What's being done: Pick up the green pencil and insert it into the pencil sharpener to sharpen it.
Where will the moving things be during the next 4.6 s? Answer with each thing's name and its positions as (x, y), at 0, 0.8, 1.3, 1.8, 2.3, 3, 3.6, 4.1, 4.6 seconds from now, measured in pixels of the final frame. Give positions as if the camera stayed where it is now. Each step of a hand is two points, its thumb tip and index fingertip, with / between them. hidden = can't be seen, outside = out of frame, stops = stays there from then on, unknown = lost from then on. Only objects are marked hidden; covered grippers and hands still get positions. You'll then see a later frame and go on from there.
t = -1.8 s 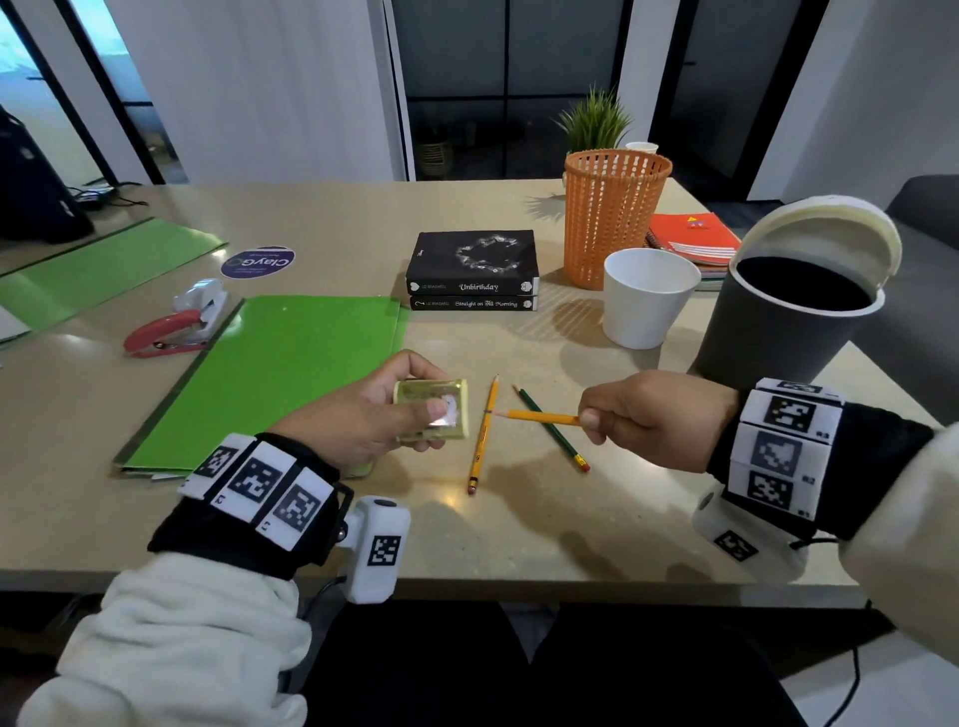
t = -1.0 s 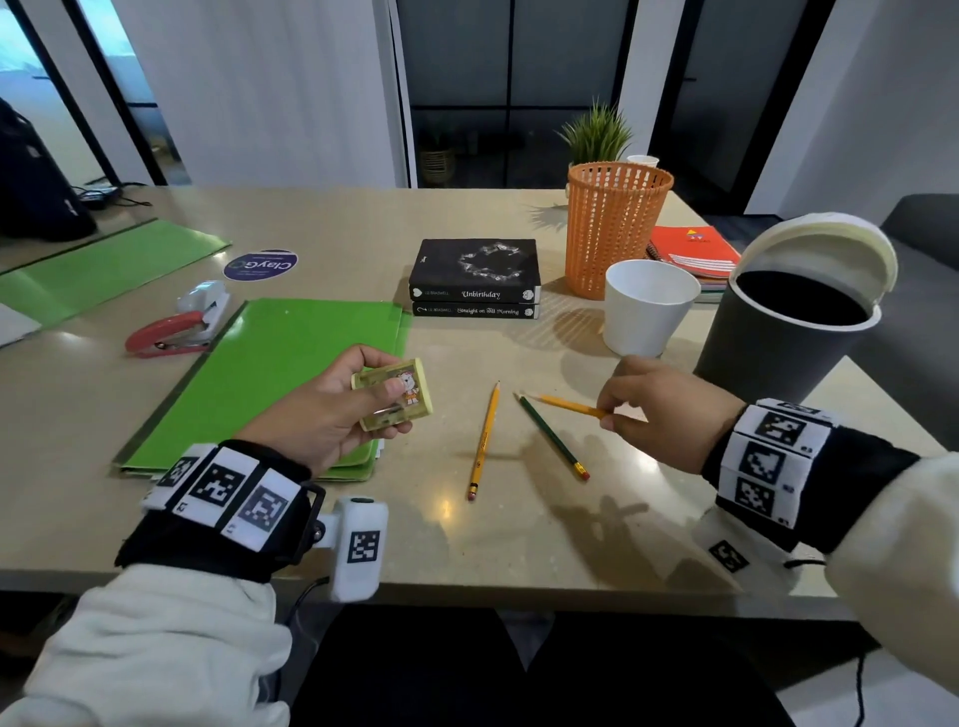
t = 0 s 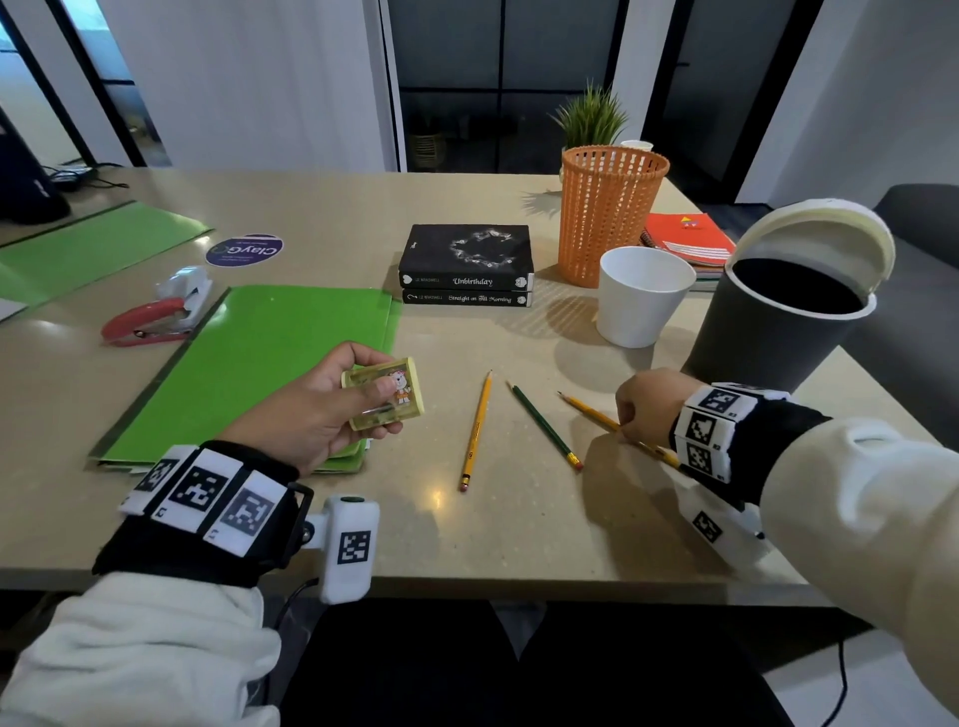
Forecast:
yellow pencil sharpener: (384, 393) (391, 405) (378, 397) (358, 395) (377, 395) (440, 387) (423, 357) (434, 330) (440, 322)
yellow pencil: (617, 427) (650, 451) stops
green pencil: (544, 424) (545, 418) (520, 398) (501, 399) (499, 406) (523, 399) (506, 357) (516, 353) (523, 344)
left hand: (394, 381)/(396, 368) (402, 391)/(404, 380) (379, 388)/(384, 372) (358, 385)/(371, 373) (378, 385)/(390, 370) (449, 382)/(451, 359) (414, 316)/(442, 347) (432, 292)/(444, 303) (437, 277)/(446, 293)
right hand: (618, 429)/(628, 424) (570, 450)/(590, 446) (564, 401)/(561, 397) (550, 397)/(548, 393) (546, 402)/(544, 397) (542, 399)/(541, 409) (536, 387)/(536, 366) (517, 338)/(546, 364) (519, 338)/(551, 361)

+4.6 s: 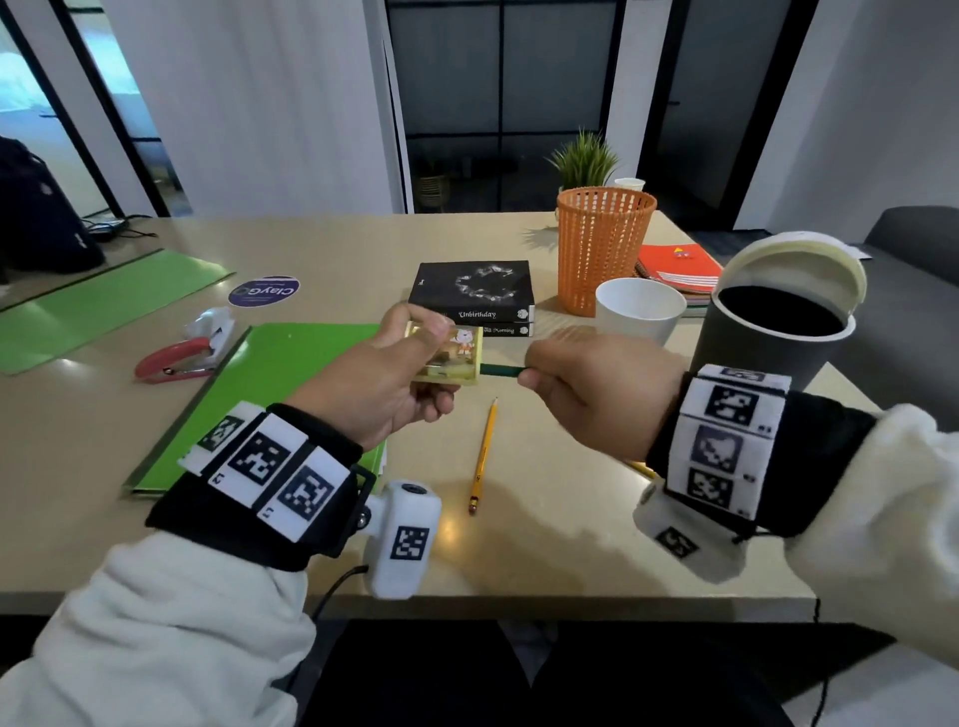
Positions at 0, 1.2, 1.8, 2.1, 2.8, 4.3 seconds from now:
yellow pencil sharpener: (445, 354) (451, 359) (450, 370) (447, 363) (448, 366) (426, 370)
green pencil: (520, 372) (518, 387) (514, 383) (506, 382) (504, 383) (494, 378)
left hand: (442, 314)/(450, 328) (452, 331)/(460, 324) (446, 336)/(454, 345) (445, 331)/(455, 337) (446, 336)/(454, 341) (415, 338)/(430, 352)
right hand: (515, 366)/(546, 387) (515, 380)/(538, 420) (507, 374)/(539, 389) (504, 374)/(527, 402) (499, 368)/(546, 394) (512, 406)/(528, 393)

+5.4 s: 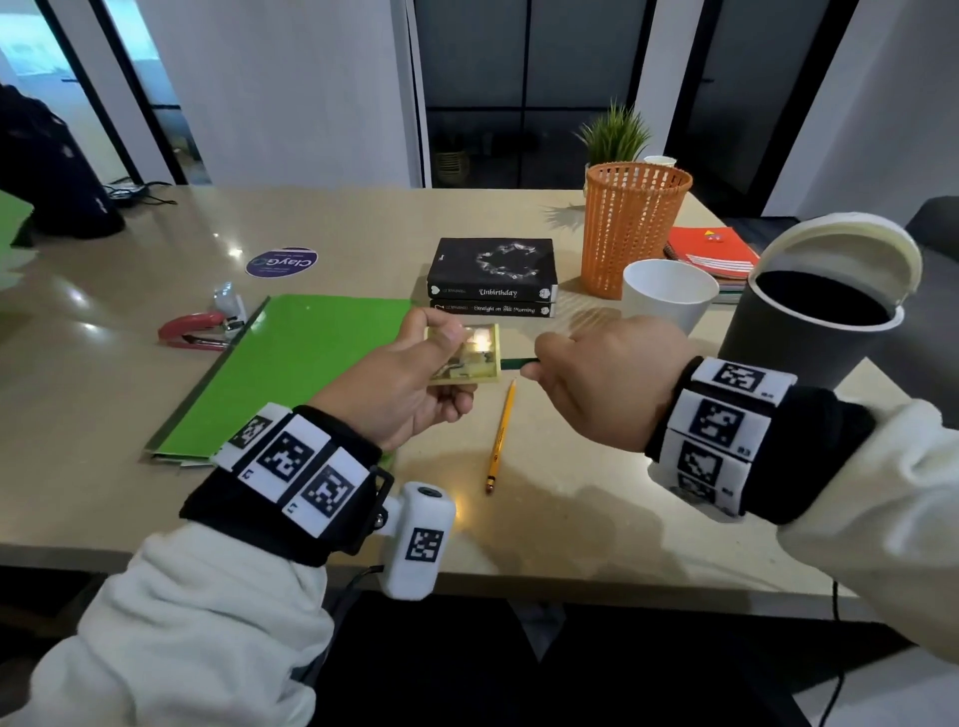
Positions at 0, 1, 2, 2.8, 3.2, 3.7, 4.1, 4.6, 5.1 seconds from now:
yellow pencil sharpener: (463, 354) (457, 347) (468, 348) (467, 341) (482, 360) (452, 351) (460, 362) (447, 345) (455, 364)
green pencil: (529, 363) (524, 356) (532, 363) (533, 350) (521, 388) (522, 362) (516, 388) (513, 353) (501, 393)
left hand: (455, 322)/(467, 333) (449, 313)/(458, 325) (464, 313)/(472, 326) (457, 302)/(474, 320) (484, 328)/(489, 328) (444, 318)/(456, 333) (458, 328)/(466, 331) (439, 309)/(456, 323) (456, 330)/(463, 337)
right hand: (533, 357)/(577, 375) (526, 355)/(565, 368) (521, 358)/(551, 362) (527, 349)/(565, 358) (517, 373)/(572, 408) (527, 363)/(566, 374) (514, 370)/(558, 403) (513, 352)/(547, 365) (498, 377)/(543, 412)

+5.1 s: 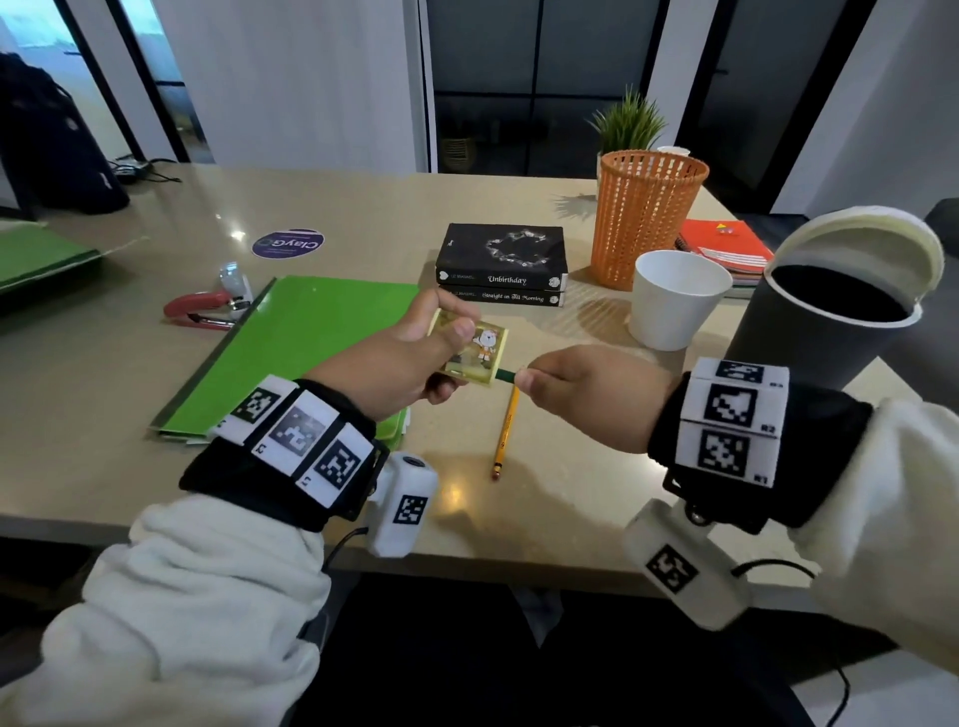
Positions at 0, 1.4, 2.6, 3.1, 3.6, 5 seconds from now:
yellow pencil sharpener: (468, 348) (458, 338) (483, 338) (511, 381) (498, 383) (424, 372)
green pencil: (514, 378) (535, 355) (545, 354) (549, 407) (550, 407) (563, 397)
left hand: (470, 313)/(477, 320) (453, 300)/(465, 319) (475, 296)/(484, 311) (528, 364)/(525, 351) (506, 361)/(509, 356) (417, 342)/(431, 354)
right hand: (511, 362)/(556, 399) (548, 366)/(571, 372) (539, 353)/(577, 374) (545, 401)/(594, 434) (538, 407)/(568, 415) (557, 401)/(553, 391)

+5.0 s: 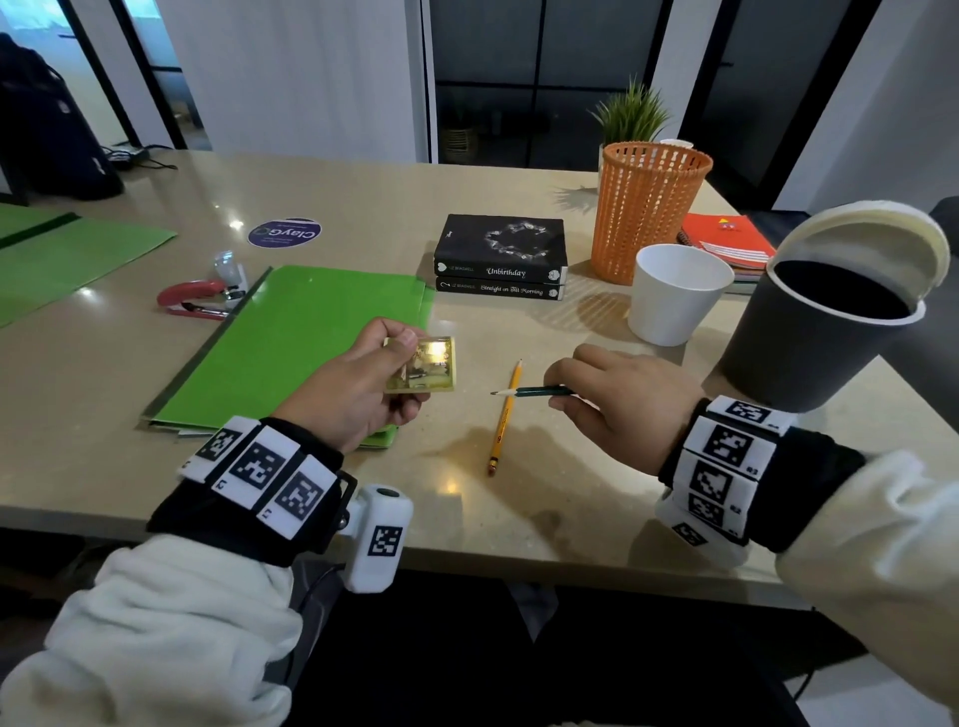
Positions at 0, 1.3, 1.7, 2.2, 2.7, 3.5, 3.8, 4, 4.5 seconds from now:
yellow pencil sharpener: (420, 364) (448, 389) (472, 410) (469, 422) (466, 420) (464, 425) stops
green pencil: (560, 391) (548, 387) (538, 392) (533, 402) (528, 405) (525, 409) stops
left hand: (413, 334)/(427, 345) (442, 361)/(460, 369) (478, 392)/(482, 384) (485, 424)/(481, 399) (493, 422)/(478, 397) (481, 426)/(476, 400) (478, 424)/(475, 400) stops
right hand: (555, 395)/(551, 385) (554, 393)/(544, 389) (552, 393)/(538, 390) (546, 397)/(546, 398) (525, 415)/(534, 394) (537, 403)/(539, 407) (534, 405)/(534, 410) (519, 423)/(527, 399) (535, 402)/(540, 402)

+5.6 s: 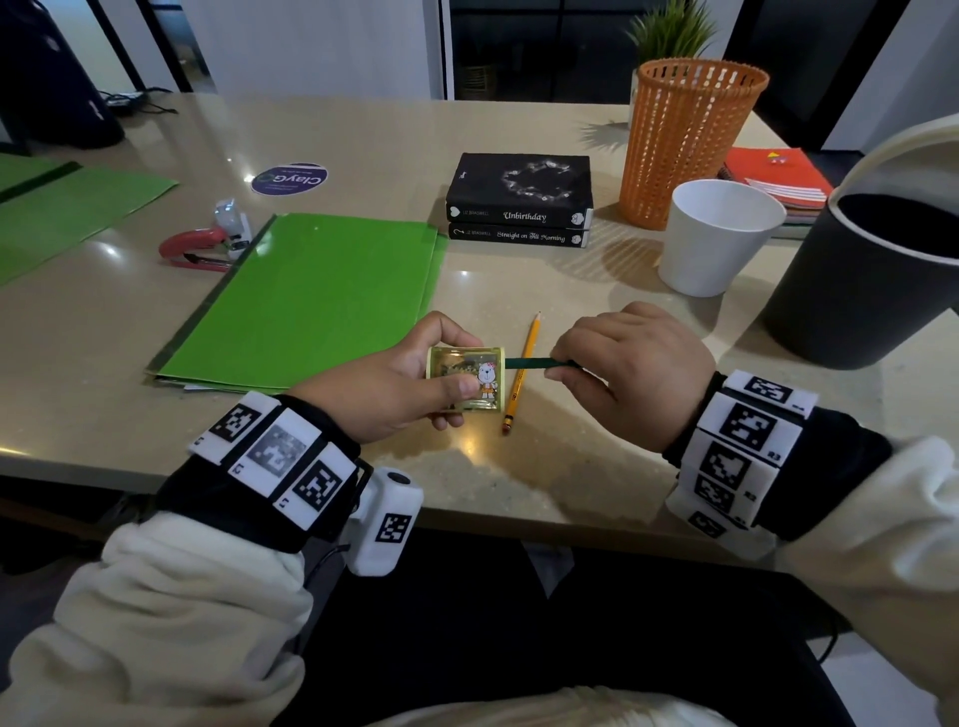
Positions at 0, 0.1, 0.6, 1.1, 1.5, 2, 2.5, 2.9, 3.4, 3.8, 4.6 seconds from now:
right hand: (552, 358)/(566, 362) (552, 358)/(563, 363) (543, 373)/(550, 360) (549, 364)/(560, 370) (536, 381)/(541, 366) (548, 364)/(567, 370) (548, 363)/(559, 369) (540, 376)/(565, 375) (545, 370)/(564, 375) (545, 364)/(557, 374) (548, 363)/(565, 366)

